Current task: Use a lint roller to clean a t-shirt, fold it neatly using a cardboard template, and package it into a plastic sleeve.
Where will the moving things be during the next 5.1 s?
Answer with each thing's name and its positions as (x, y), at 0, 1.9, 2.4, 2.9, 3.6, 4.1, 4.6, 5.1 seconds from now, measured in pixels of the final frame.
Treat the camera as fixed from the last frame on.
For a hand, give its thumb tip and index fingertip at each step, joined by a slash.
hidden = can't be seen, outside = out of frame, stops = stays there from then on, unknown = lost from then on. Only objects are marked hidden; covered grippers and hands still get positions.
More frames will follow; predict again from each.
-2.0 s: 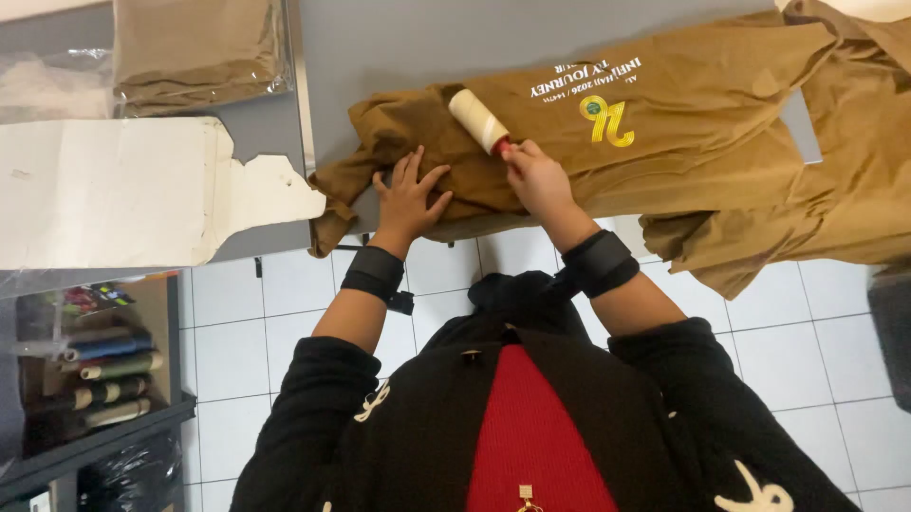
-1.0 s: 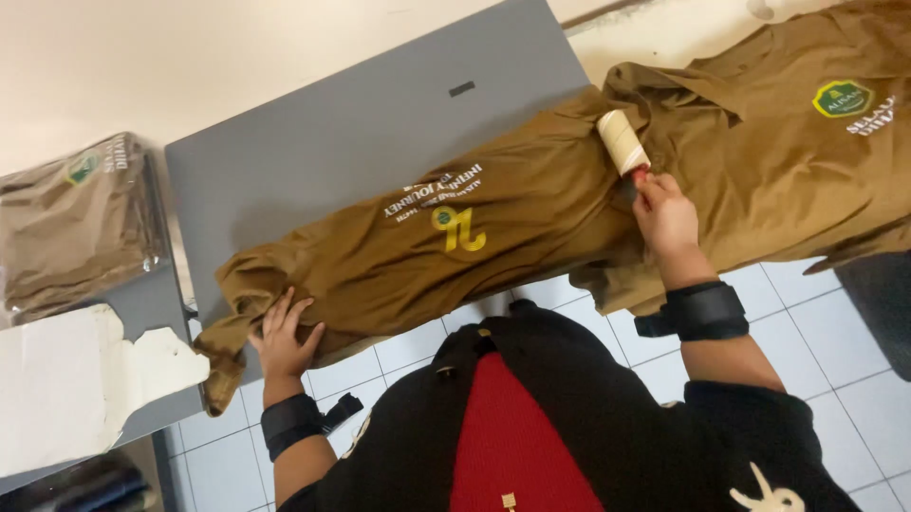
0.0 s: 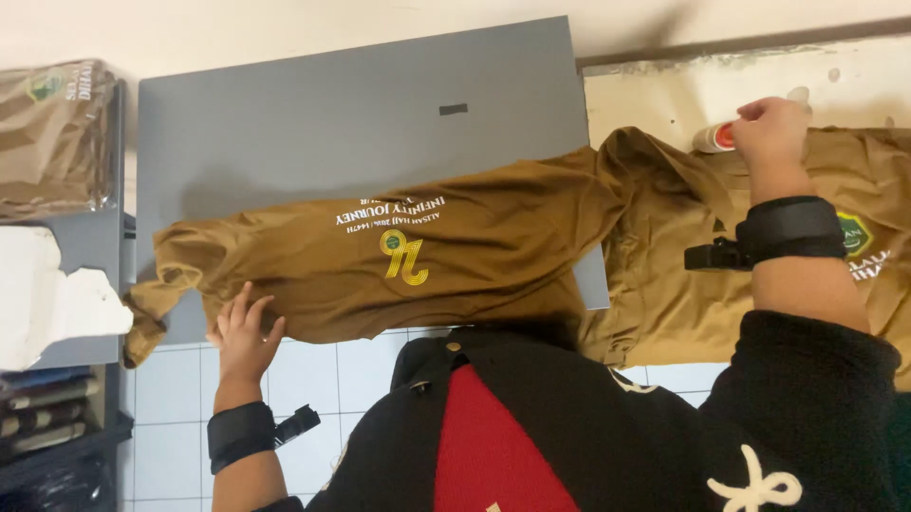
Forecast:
red-handled lint roller: (722, 138) hidden hidden (701, 83) stops
brown printed t-shirt: (406, 256) hidden hidden (351, 182) (417, 186) (392, 169) (363, 161) (368, 162)

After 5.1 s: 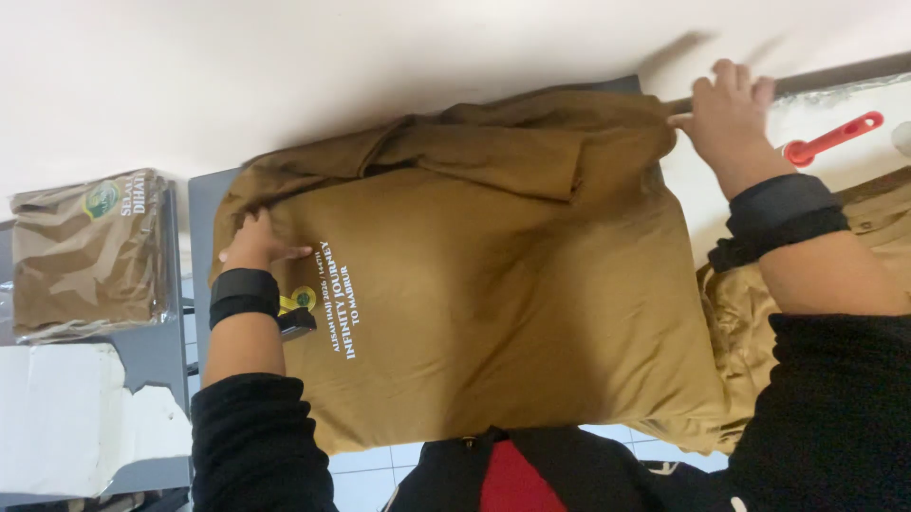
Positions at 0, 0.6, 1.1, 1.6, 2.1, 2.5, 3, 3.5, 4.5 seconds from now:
red-handled lint roller: (797, 154) (794, 209) (774, 322) (481, 351) (528, 304) (549, 290) (438, 314) (508, 297) (692, 345)
brown printed t-shirt: (477, 277) (462, 272) (477, 302) (503, 323) stops
left hand: (311, 257)/(257, 204) (304, 253)/(252, 200) (307, 326)/(286, 276) (346, 422)/(317, 371) (344, 422)/(309, 371) (342, 422)/(308, 373) (338, 425)/(303, 376) (335, 429)/(301, 379) (328, 461)/(296, 411)
right hand: (685, 122)/(708, 91) (791, 256)/(815, 264) (747, 376)/(792, 382) (504, 420)/(503, 405) (515, 376)/(518, 364) (526, 359)/(530, 347) (459, 377)/(457, 368) (528, 369)/(523, 353) (695, 416)/(704, 412)

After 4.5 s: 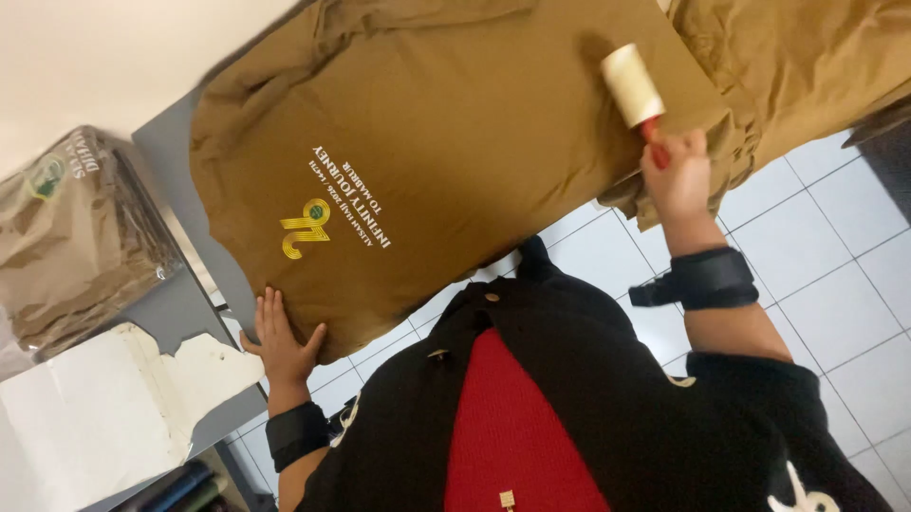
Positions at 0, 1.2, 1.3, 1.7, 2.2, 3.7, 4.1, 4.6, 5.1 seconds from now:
red-handled lint roller: (638, 98) (661, 69) (630, 85) (548, 78) (495, 58) (647, 82) (544, 118) (569, 99) (603, 36)
brown printed t-shirt: (448, 142) (448, 142) (448, 142) (386, 145) (363, 145) (404, 113) stops
left hand: (327, 328)/(278, 293) (329, 331)/(279, 304) (324, 326)/(282, 305) (279, 287)/(258, 266) (245, 230)/(222, 210) (303, 282)/(267, 259) (297, 293)/(269, 278) (307, 295)/(279, 279) (306, 296)/(277, 282)
right hand: (647, 152)/(654, 143) (661, 137)/(684, 107) (650, 135)/(664, 118) (586, 115)/(587, 87) (535, 87)/(538, 61) (635, 129)/(641, 119) (580, 150)/(578, 138) (607, 133)/(605, 117) (623, 93)/(625, 79)

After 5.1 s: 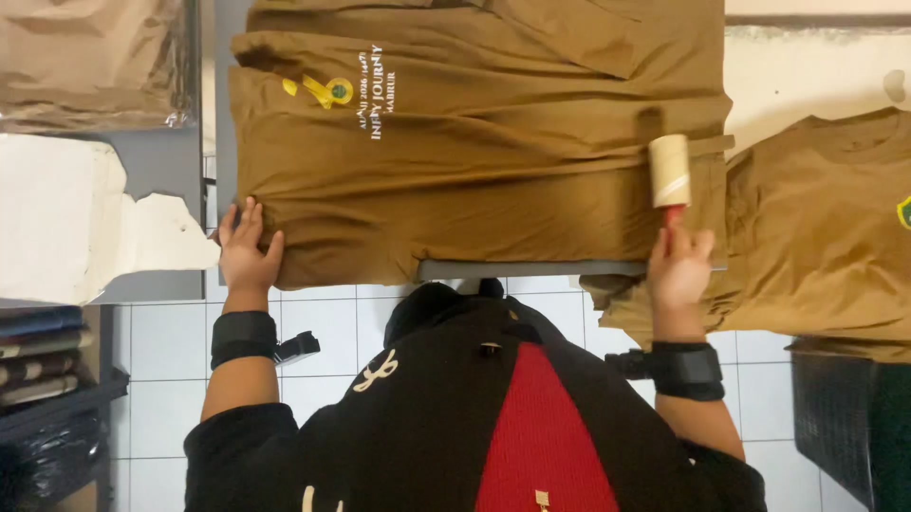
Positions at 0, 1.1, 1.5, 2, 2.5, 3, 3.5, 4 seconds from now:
red-handled lint roller: (670, 183) (498, 159) (435, 152) (495, 216) (552, 230) (794, 131) (771, 93) (774, 94)
brown printed t-shirt: (477, 128) (477, 128) (477, 128) (477, 128) (477, 128) (477, 128) (498, 103) (472, 128)
left hand: (281, 235)/(261, 206) (340, 224)/(302, 173) (326, 210)/(284, 169) (326, 212)/(291, 166) (319, 225)/(295, 176) (309, 226)/(283, 190) (296, 254)/(278, 235) (259, 262)/(262, 251)
right hand: (659, 236)/(667, 226) (469, 208)/(475, 189) (423, 206)/(421, 186) (494, 266)/(493, 252) (581, 268)/(582, 257) (817, 141)/(823, 139) (806, 74)/(861, 24) (659, 222)/(665, 181)

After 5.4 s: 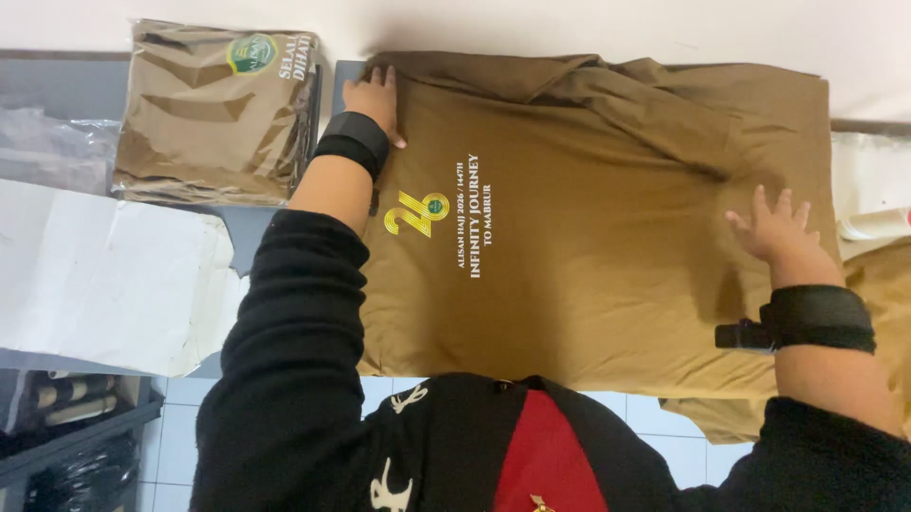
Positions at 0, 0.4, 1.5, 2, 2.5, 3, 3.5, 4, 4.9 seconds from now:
brown printed t-shirt: (591, 228) (568, 213) (497, 380) stops
white cardboard folding template: (107, 282) (107, 282) (78, 262) (71, 311) (358, 300) (489, 259) (499, 263) (457, 302) (489, 291)
left hand: (400, 148)/(389, 63) (391, 187)/(392, 127) (169, 338)/(176, 315) (203, 352)/(200, 340) (261, 363)/(267, 345) (324, 347)/(312, 318) (325, 369)/(312, 336) (331, 353)/(308, 319) (336, 338)/(319, 295)
right hand: (725, 217)/(760, 186) (693, 328)/(726, 294) (478, 277)/(469, 247) (290, 342)/(267, 283) (590, 311)/(557, 294) (588, 332)/(600, 302) (567, 344)/(569, 316) (555, 369)/(564, 335) (640, 364)/(629, 337)

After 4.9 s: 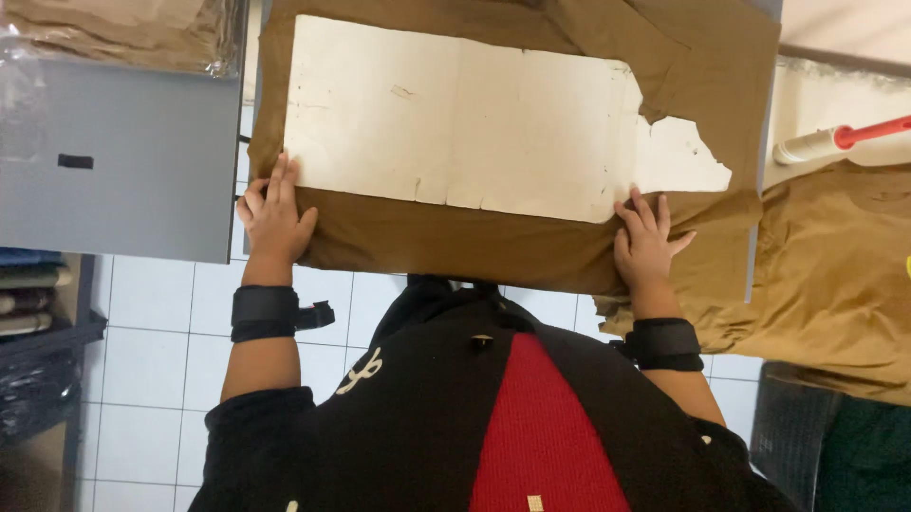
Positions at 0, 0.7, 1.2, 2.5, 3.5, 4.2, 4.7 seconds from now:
brown printed t-shirt: (498, 228) (498, 228) (498, 228) (512, 196) (529, 193) (517, 132) (525, 150)
white cardboard folding template: (484, 125) (483, 112) (483, 116) (499, 97) stops
left hand: (316, 214)/(296, 164) (308, 196)/(295, 168) (302, 195)/(294, 175) (370, 287)/(364, 278) (277, 119)/(258, 91) (366, 210)/(371, 165) (281, 245)/(247, 224)
right hand: (625, 234)/(614, 209) (604, 210)/(616, 198) (603, 211)/(616, 199) (724, 260)/(726, 260) (801, 165)/(793, 156) (639, 218)/(645, 185) (653, 230)/(664, 194)

